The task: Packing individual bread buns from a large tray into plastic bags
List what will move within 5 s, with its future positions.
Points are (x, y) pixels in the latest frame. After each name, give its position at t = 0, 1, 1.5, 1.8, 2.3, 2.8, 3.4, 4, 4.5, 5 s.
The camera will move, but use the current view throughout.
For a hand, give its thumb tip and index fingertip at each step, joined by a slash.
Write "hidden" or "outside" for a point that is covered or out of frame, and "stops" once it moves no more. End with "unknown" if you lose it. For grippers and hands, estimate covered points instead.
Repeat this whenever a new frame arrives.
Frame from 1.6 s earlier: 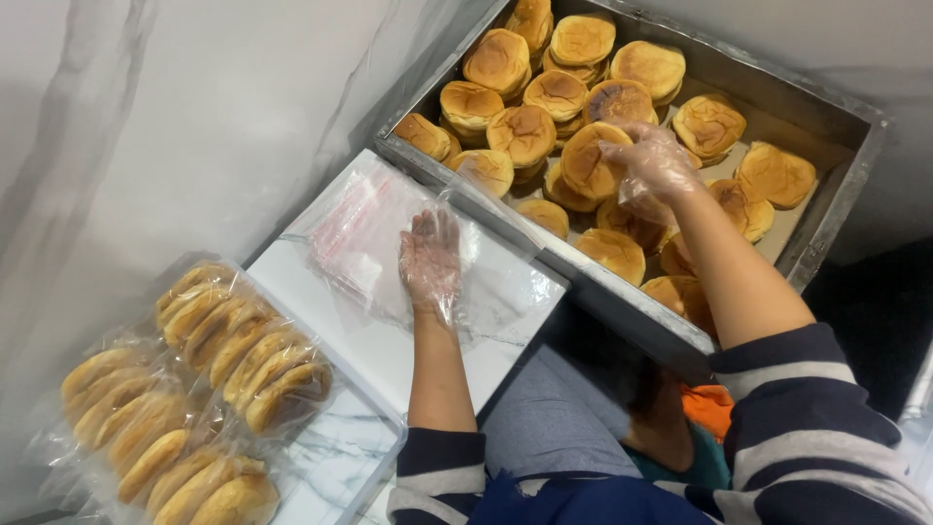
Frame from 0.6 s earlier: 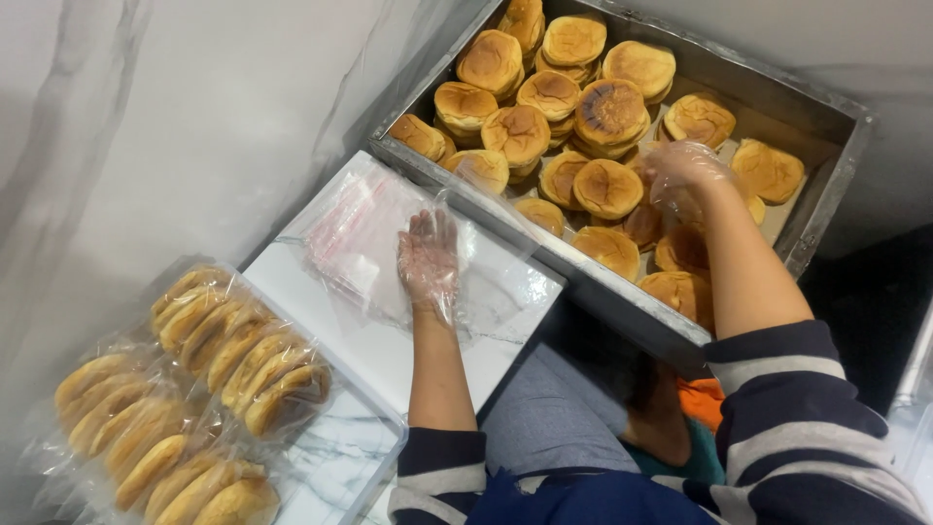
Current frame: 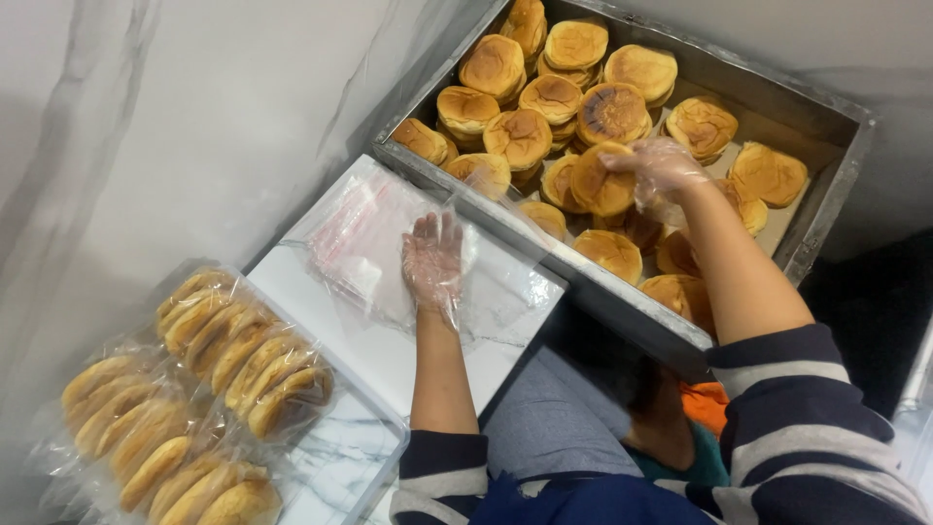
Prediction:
golden-brown bread bun: (602, 178) (533, 193) (518, 221) (509, 231) (480, 233) (465, 225) (518, 230) (527, 209) stops
clear plastic bag: (472, 260) (480, 256) (492, 260) (492, 260) (490, 229) (479, 224) (514, 227) (528, 199) (519, 195) (520, 198)
left hand: (405, 234)/(422, 217) (427, 220)/(447, 203) (451, 218)/(464, 202) (456, 218)/(467, 200) (446, 218)/(464, 211) (425, 228)/(445, 212) (485, 203)/(484, 207) (481, 183)/(489, 185) (469, 195)/(477, 200) (465, 195)/(469, 208)
right hand: (606, 166)/(616, 161) (562, 184)/(556, 177) (545, 209)/(532, 194) (537, 206)/(526, 186) (550, 166)/(539, 170) (520, 207)/(526, 204) (552, 173)/(563, 176) (581, 152)/(584, 150) (579, 156)/(580, 160) (574, 154)/(591, 143)

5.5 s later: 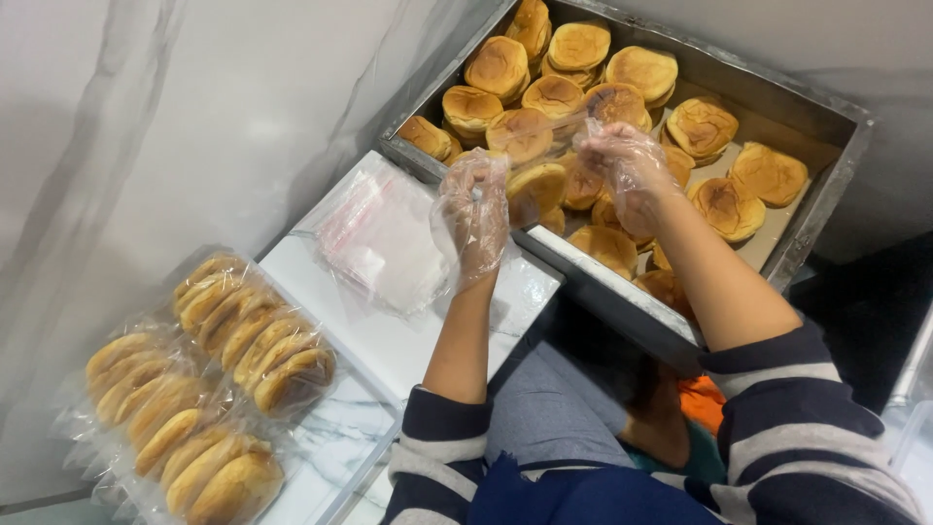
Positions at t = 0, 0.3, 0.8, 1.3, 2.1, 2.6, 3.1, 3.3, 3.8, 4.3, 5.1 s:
golden-brown bread bun: (532, 194) (529, 195) (525, 196) (521, 197) (520, 192) (532, 217) (521, 228) (520, 235) (459, 300) (308, 413) (325, 390)
clear plastic bag: (532, 175) (529, 173) (525, 180) (520, 187) (519, 185) (528, 215) (517, 224) (517, 233) (457, 294) (305, 409) (320, 386)
left hand: (505, 164)/(501, 172) (481, 170)/(483, 180) (467, 182)/(470, 195) (492, 188)/(479, 150) (473, 172)/(472, 179) (475, 220)/(478, 201) (438, 209)/(471, 201) (463, 222)/(471, 212) (402, 285)/(411, 276) (228, 445)/(236, 437) (264, 422)/(260, 426)
right hand: (589, 142)/(602, 133) (586, 144)/(591, 135) (577, 155)/(571, 138) (575, 160)/(568, 154) (582, 139)/(580, 145) (564, 155)/(562, 162) (553, 162)/(555, 168) (548, 179)/(545, 177) (489, 232)/(492, 230) (330, 345)/(335, 346) (336, 329)/(340, 329)

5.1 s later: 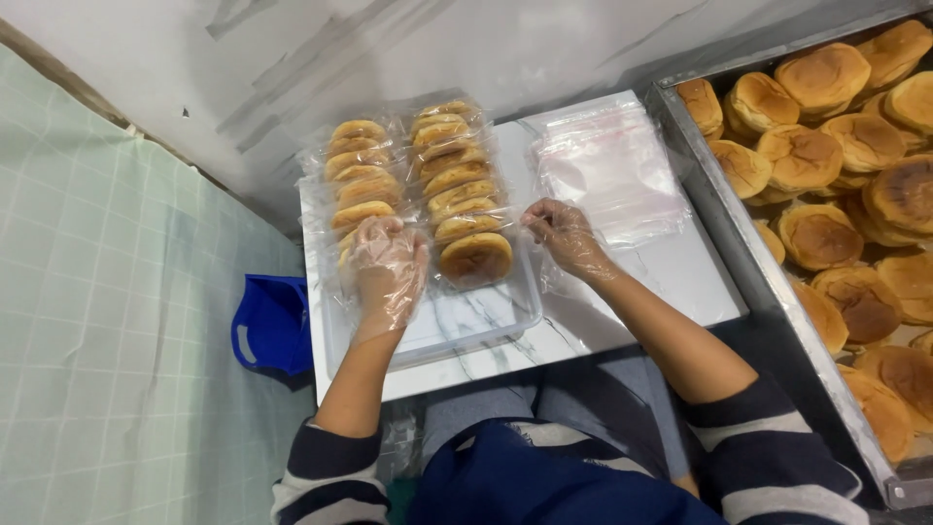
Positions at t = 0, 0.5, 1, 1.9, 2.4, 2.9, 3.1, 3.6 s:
left hand: (421, 249)/(416, 250) (420, 245)/(413, 248) (413, 248)/(404, 242) (561, 296)/(568, 282) (632, 209)/(609, 182) (624, 200)/(570, 160) (615, 201)/(569, 165) (600, 198)/(560, 168)
right hand: (524, 215)/(524, 219) (488, 259)/(493, 257) (455, 305)/(471, 300) (592, 224)/(595, 215) (732, 229)/(742, 217) (726, 218)/(738, 207) (703, 192)/(715, 183) (671, 199)/(681, 186)

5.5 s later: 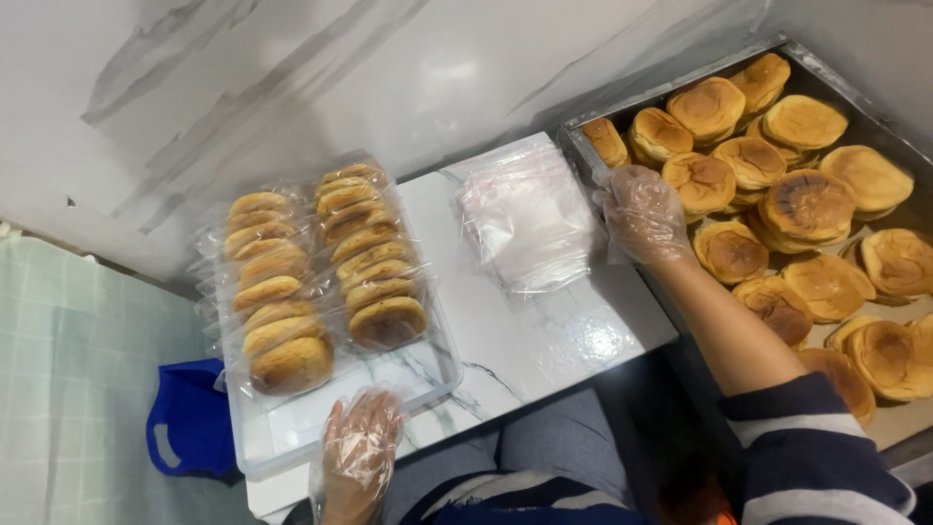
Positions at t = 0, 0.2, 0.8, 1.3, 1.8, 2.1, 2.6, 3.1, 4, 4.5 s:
clear plastic bag: hidden hidden (531, 220) (531, 220) (531, 220) (531, 220) (531, 219) (530, 221) (541, 218) (554, 223)
left hand: (342, 420)/(356, 393) (399, 432)/(393, 401) (566, 327)/(552, 296) (522, 221)/(482, 209) (507, 222)/(487, 217) (509, 222)/(488, 218) (511, 224)/(488, 221) (504, 231)/(495, 225) (495, 207)/(490, 212) (555, 204)/(563, 201)
right hand: (603, 209)/(607, 195) (605, 199)/(609, 186) (588, 237)/(582, 221) (590, 234)/(585, 213) (587, 238)/(582, 220) (591, 234)/(587, 215) (591, 235)/(587, 219) (588, 239)/(585, 221) (632, 208)/(629, 184) (647, 177)/(660, 139)

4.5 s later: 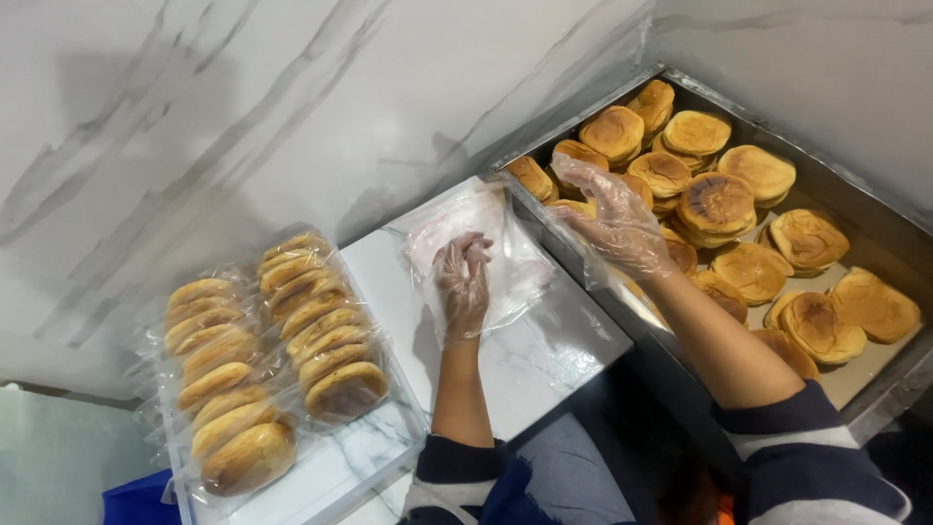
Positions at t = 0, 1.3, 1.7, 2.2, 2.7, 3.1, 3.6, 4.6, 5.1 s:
clear plastic bag: (484, 262) (572, 283) (575, 270) (576, 270) (577, 274) (576, 297) (579, 302) (588, 298) (594, 301)
left hand: (480, 245)/(488, 240) (536, 256)/(551, 229) (536, 258)/(551, 237) (533, 252)/(555, 235) (534, 253)/(558, 238) (500, 248)/(558, 238) (522, 250)/(557, 241) (519, 251)/(562, 244) (525, 248)/(565, 241)
right hand: (552, 208)/(557, 172) (635, 248)/(642, 237) (635, 243)/(635, 237) (629, 243)/(618, 241) (678, 206)/(611, 219) (636, 249)/(590, 238) (627, 265)/(583, 255) (649, 241)/(577, 251) (629, 252)/(569, 266)

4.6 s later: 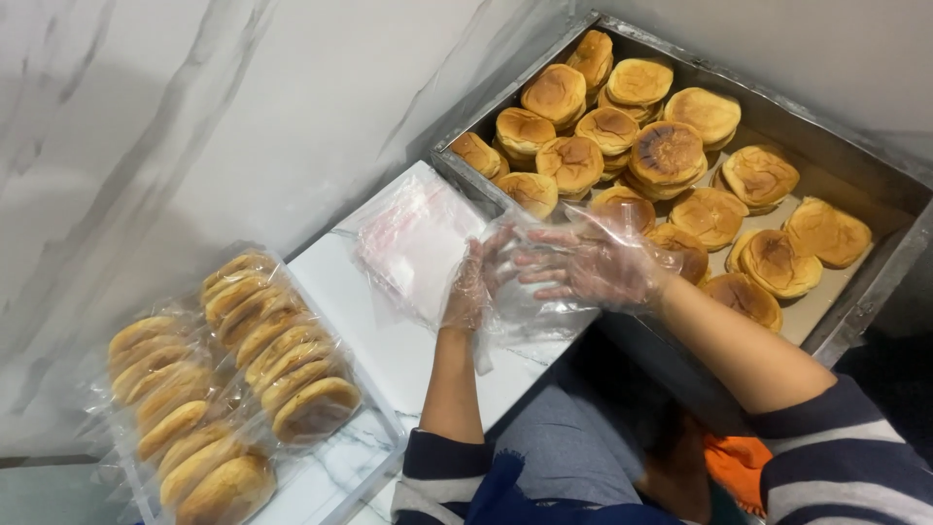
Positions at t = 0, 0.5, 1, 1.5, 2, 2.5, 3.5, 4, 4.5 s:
clear plastic bag: (542, 277) (549, 278) (546, 282) (544, 286) (527, 284) (525, 285) (509, 293) (505, 291) (494, 289)
left hand: (465, 239)/(510, 223) (471, 235)/(513, 220) (476, 243)/(508, 234) (477, 240)/(505, 238) (465, 234)/(489, 236) (459, 235)/(482, 236) (457, 246)/(476, 241) (464, 250)/(477, 250) (462, 249)/(475, 249)
right hand: (592, 210)/(523, 231) (575, 224)/(518, 247) (561, 230)/(500, 274) (559, 227)/(502, 273) (566, 222)/(510, 269) (576, 209)/(522, 264) (711, 62)/(697, 72) (666, 75)/(658, 87) (631, 69)/(634, 81)

